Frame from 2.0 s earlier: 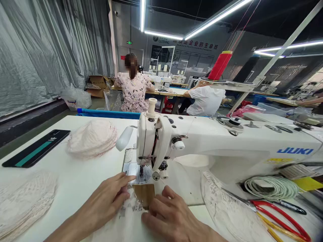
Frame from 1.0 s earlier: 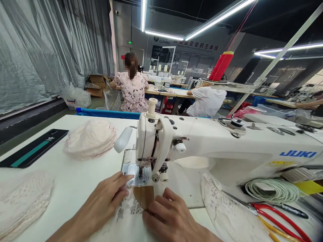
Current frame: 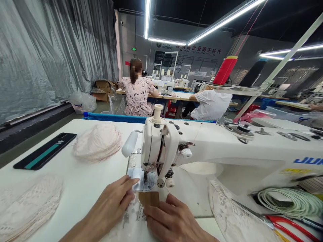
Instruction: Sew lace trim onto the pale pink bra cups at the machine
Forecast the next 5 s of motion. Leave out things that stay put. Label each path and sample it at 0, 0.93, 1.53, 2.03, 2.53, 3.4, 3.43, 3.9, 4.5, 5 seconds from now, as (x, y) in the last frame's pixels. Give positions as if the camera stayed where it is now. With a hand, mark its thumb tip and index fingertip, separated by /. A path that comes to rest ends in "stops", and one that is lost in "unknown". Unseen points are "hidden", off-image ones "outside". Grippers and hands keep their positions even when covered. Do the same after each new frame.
pale pink lace bra cup: (130, 222) (125, 213) (138, 224) (135, 191) (122, 177) (123, 173) (123, 173) (124, 169) (119, 174) (101, 221)
left hand: (131, 190)/(140, 182) (131, 179)/(137, 172) (128, 201)/(140, 203) (135, 182)/(143, 189) (139, 187)/(146, 190) (141, 197)/(150, 196) (141, 197)/(150, 195) (140, 189)/(148, 186) (124, 195)/(139, 187) outside
right hand: (154, 219)/(152, 225) (146, 222)/(148, 218) (147, 223)/(148, 220) (147, 234)/(146, 192) (150, 228)/(146, 197) (154, 208)/(148, 203) (154, 209)/(148, 202) (151, 229)/(148, 196) (151, 223)/(149, 204) outside

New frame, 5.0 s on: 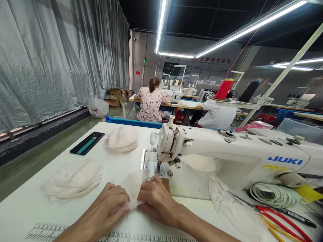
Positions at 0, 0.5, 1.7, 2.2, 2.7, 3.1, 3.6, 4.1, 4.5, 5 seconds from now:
pale pink lace bra cup: (134, 187) outside outside outside outside outside outside outside outside outside
left hand: (127, 205)/(129, 210) outside outside outside outside outside outside outside outside outside

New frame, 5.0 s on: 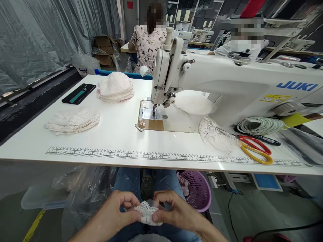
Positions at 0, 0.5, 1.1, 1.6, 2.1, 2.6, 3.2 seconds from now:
pale pink lace bra cup: (147, 212) (145, 211) (147, 212) (144, 207) (141, 201) (131, 190) (139, 126)
left hand: (140, 214)/(139, 211) (143, 207)/(133, 211) (146, 204)/(132, 210) (144, 201)/(139, 205) (142, 199)/(138, 200) (135, 176)/(130, 184) (152, 121)/(152, 123)
right hand: (151, 223)/(157, 218) (150, 226)/(154, 221) (160, 225)/(156, 220) (146, 208)/(156, 212) (149, 200)/(156, 206) (141, 190)/(146, 194) (159, 124)/(155, 124)

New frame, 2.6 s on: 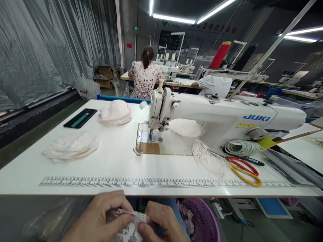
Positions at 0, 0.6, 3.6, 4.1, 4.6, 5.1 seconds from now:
pale pink lace bra cup: (129, 227) (138, 151) hidden (138, 134) stops
pale pink lace bra cup: (210, 159) (210, 159) (196, 163) (178, 154) (173, 147) (173, 147)
left hand: (135, 208)/(129, 220) (150, 146)/(149, 147) unknown
right hand: (140, 226)/(145, 232) (156, 149)/(152, 149) (194, 161)/(191, 164) (166, 154)/(163, 154) (158, 144)/(157, 142) (158, 145)/(160, 144)

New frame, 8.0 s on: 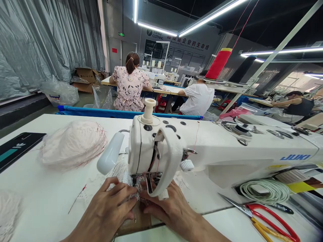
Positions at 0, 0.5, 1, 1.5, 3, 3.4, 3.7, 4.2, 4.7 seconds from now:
left hand: (142, 212)/(139, 201) (140, 204)/(140, 199) (141, 209)/(139, 201) (133, 203)/(138, 200) (135, 201)/(139, 199) (136, 201)/(139, 198) (136, 200)/(139, 199) (137, 201)/(141, 199) (133, 205)/(138, 206)
right hand: (143, 209)/(145, 199) (143, 209)/(140, 196) (143, 212)/(137, 205) (146, 203)/(144, 200) (146, 206)/(146, 201) (145, 206)/(145, 201) (145, 206)/(146, 201) (142, 217)/(138, 197) (144, 222)/(139, 198)

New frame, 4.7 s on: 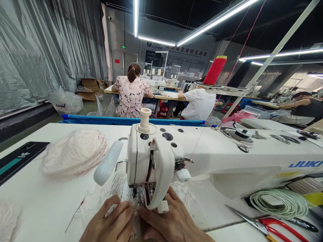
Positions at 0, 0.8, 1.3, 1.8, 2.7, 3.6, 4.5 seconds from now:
pale pink lace bra cup: (105, 195) (104, 186) (100, 185) outside (147, 217) (144, 214) (145, 213)
pale pink lace bra cup: (172, 199) (186, 188) (196, 195) stops
left hand: (132, 218)/(138, 220) (131, 206)/(135, 194) (110, 200)/(123, 202) (114, 240)/(122, 205) (123, 229)/(137, 216) (130, 228)/(140, 218) (134, 230)/(141, 219)
right hand: (144, 239)/(139, 211) (171, 196)/(175, 199) (156, 210)/(161, 210) (159, 209)/(156, 203) (140, 228)/(147, 202) (147, 239)/outside outside

